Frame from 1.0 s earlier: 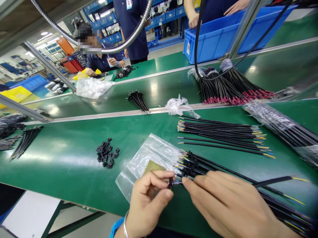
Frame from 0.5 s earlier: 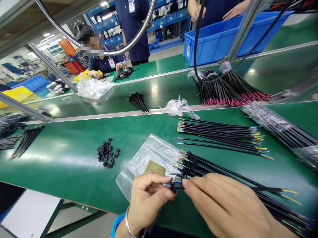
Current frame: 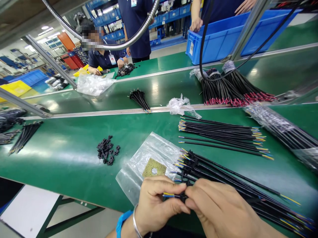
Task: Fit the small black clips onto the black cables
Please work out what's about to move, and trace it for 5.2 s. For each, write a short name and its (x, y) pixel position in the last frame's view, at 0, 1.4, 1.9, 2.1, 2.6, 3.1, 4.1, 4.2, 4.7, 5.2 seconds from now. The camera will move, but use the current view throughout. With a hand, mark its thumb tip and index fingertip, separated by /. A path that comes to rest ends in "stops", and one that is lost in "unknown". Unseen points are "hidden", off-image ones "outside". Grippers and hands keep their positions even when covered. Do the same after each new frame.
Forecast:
small black clip: (183, 197) (187, 182) (187, 182) (187, 182) hidden hidden hidden hidden hidden hidden
black cable with colored wire ends: (229, 200) (220, 194) (220, 194) (220, 194) hidden hidden hidden hidden hidden hidden
small black clip: hidden (104, 160) (103, 165) (109, 162) (161, 171) (162, 171) (169, 187) (170, 187) (179, 200) (184, 195)
black cable with colored wire ends: (225, 147) (225, 147) (207, 151) (207, 154) (207, 177) (212, 191) (216, 194) (216, 195) (212, 205) (219, 208)
black cable with colored wire ends: (224, 142) (224, 142) (207, 148) (208, 152) (214, 181) (215, 194) (210, 199) (209, 199) (202, 202) (208, 195)
left hand: (192, 212)/(188, 187) (104, 161)/(101, 159) (107, 164)/(105, 162) (108, 164)/(109, 159) (157, 175)/(162, 163) (158, 170)/(153, 163) (172, 204)/(166, 180) (172, 204)/(168, 182) (185, 216)/(182, 192) (189, 205)/(186, 190)
right hand: (196, 195)/(193, 209) (209, 150)/(206, 149) (201, 148)/(202, 149) unknown

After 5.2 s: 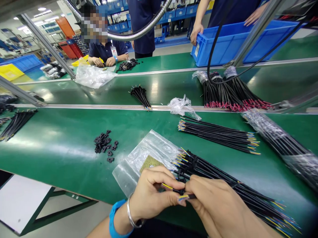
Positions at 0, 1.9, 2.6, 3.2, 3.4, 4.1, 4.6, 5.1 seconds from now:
black cable with colored wire ends: (216, 192) hidden (221, 181) (223, 182) (225, 183) (226, 185) (225, 186) (220, 189)
small black clip: hidden (140, 163) (164, 172) (167, 174) (167, 174) (168, 176) (169, 180) (172, 184)
left hand: (187, 202)/(185, 187) (138, 164)/(141, 160) (159, 167)/(158, 175) (167, 173)/(163, 179) (167, 177)/(162, 179) (169, 184)/(162, 182) (174, 191)/(165, 187) (181, 200)/(172, 178)

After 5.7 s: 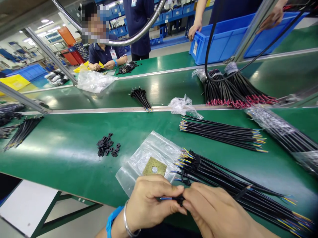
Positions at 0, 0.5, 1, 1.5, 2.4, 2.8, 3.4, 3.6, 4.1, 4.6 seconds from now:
black cable with colored wire ends: (214, 200) (217, 198) (222, 199) (224, 194) hidden hidden hidden hidden hidden hidden
small black clip: (180, 199) (179, 192) (185, 187) (187, 181) hidden hidden hidden hidden hidden hidden
small black clip: hidden hidden hidden hidden (105, 157) (120, 161) (159, 172) (159, 171) (159, 172) (167, 181)
black cable with colored wire ends: hidden hidden hidden hidden hidden (215, 159) (232, 184) (220, 185) (222, 185) (220, 190)
black cable with colored wire ends: hidden hidden hidden hidden hidden (224, 169) (225, 184) (220, 193) (217, 194) (215, 199)
left hand: (184, 207)/(186, 188) (190, 204)/(187, 187) (181, 198)/(181, 176) (109, 158)/(107, 153) (107, 157)/(107, 154) (118, 161)/(121, 158) (160, 176)/(161, 180) (156, 167)/(155, 175) (160, 176)/(155, 177) (173, 195)/(165, 177)
right hand: (193, 198)/(189, 210) (192, 194)/(189, 208) (197, 191)/(194, 202) (199, 179)/(199, 180) unknown

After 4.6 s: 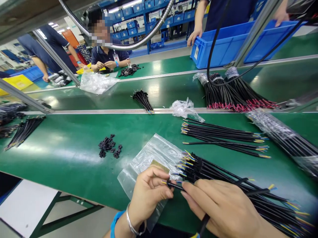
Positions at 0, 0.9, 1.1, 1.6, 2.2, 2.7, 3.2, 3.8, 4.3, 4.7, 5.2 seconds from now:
small black clip: (169, 183) (182, 197) (190, 183) hidden hidden hidden hidden hidden hidden hidden hidden
black cable with colored wire ends: (224, 193) (226, 205) (233, 194) hidden hidden hidden hidden hidden hidden hidden hidden
black cable with colored wire ends: (219, 202) (217, 206) (230, 194) (234, 190) (236, 186) (235, 186) (223, 186) (234, 191) (224, 196) (221, 202) (222, 203)
small black clip: hidden hidden hidden (112, 155) (127, 159) (163, 175) (167, 176) (168, 177) (174, 184) (179, 196) (183, 195)
left hand: (176, 197)/(167, 179) (195, 209)/(187, 193) (168, 182)/(164, 164) (113, 155)/(113, 154) (127, 159)/(125, 154) (162, 179)/(165, 179) (164, 172)/(162, 179) (168, 182)/(163, 175) (181, 199)/(171, 177) (190, 210)/(185, 192) (194, 212)/(185, 190)
right hand: (191, 195)/(183, 190) (203, 200)/(195, 214) (202, 184)/(202, 195) (211, 175)/(209, 187) (203, 179)/(203, 167) (205, 176)/(199, 176) (192, 185)/(185, 181) (201, 192)/(189, 184) (195, 202)/(184, 192) (199, 198)/(188, 199) (199, 196)/(195, 209)

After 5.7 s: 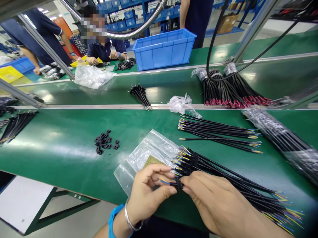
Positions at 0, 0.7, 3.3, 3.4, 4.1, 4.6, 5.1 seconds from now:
bundle of black cables with clips: (229, 180) (221, 175) (146, 95) stops
bundle of plain black cables: (218, 129) (218, 129) (218, 129) (218, 129) (211, 145) (211, 159) (222, 167)
clear zip bag with yellow pad: (148, 167) (148, 167) (148, 167) (148, 167) (144, 158) (144, 154) (144, 154)
small black clip: hidden hidden hidden hidden hidden (115, 147) (131, 155)
left hand: (177, 193)/(171, 170) (139, 162)/(141, 158) unknown
right hand: (191, 185)/(185, 193) (207, 172)/(206, 159) (177, 116)/(178, 105) (191, 136)/(191, 113) (191, 144)/(196, 143) (193, 161)/(190, 154) (183, 162)/(176, 153)

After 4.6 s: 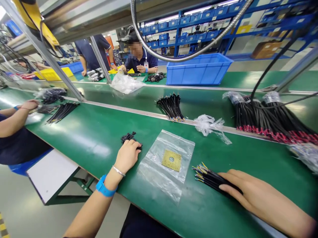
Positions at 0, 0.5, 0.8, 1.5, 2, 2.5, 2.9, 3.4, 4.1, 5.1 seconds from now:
bundle of plain black cables: (241, 191) (260, 202) stops
small black clip: (139, 147) (155, 158) (178, 159) (183, 177) (189, 187) (196, 204) (198, 202) (197, 202) (194, 202) (192, 202)
black cable with colored wire ends: hidden hidden hidden (248, 213) (249, 209) (239, 218) (241, 220) (239, 222) (241, 223) (243, 226)
left hand: (138, 148)/(142, 147) (151, 155)/(155, 152) (179, 164)/(183, 163) (184, 171)/(176, 165) (195, 191)/(183, 173) (207, 215)/(205, 200) (205, 207)/(201, 199) (199, 207)/(194, 174) (167, 175)/(168, 162) (162, 164)/(159, 163)
right hand: (221, 185)/(217, 177) (214, 181)/(204, 170) (215, 178)/(206, 171) (211, 191)/(199, 183) (216, 198)/(200, 188) (215, 208)/(206, 213) (207, 203)/(206, 211) (209, 201)/(208, 210) (204, 201)/(204, 210) (214, 186)/(215, 192)

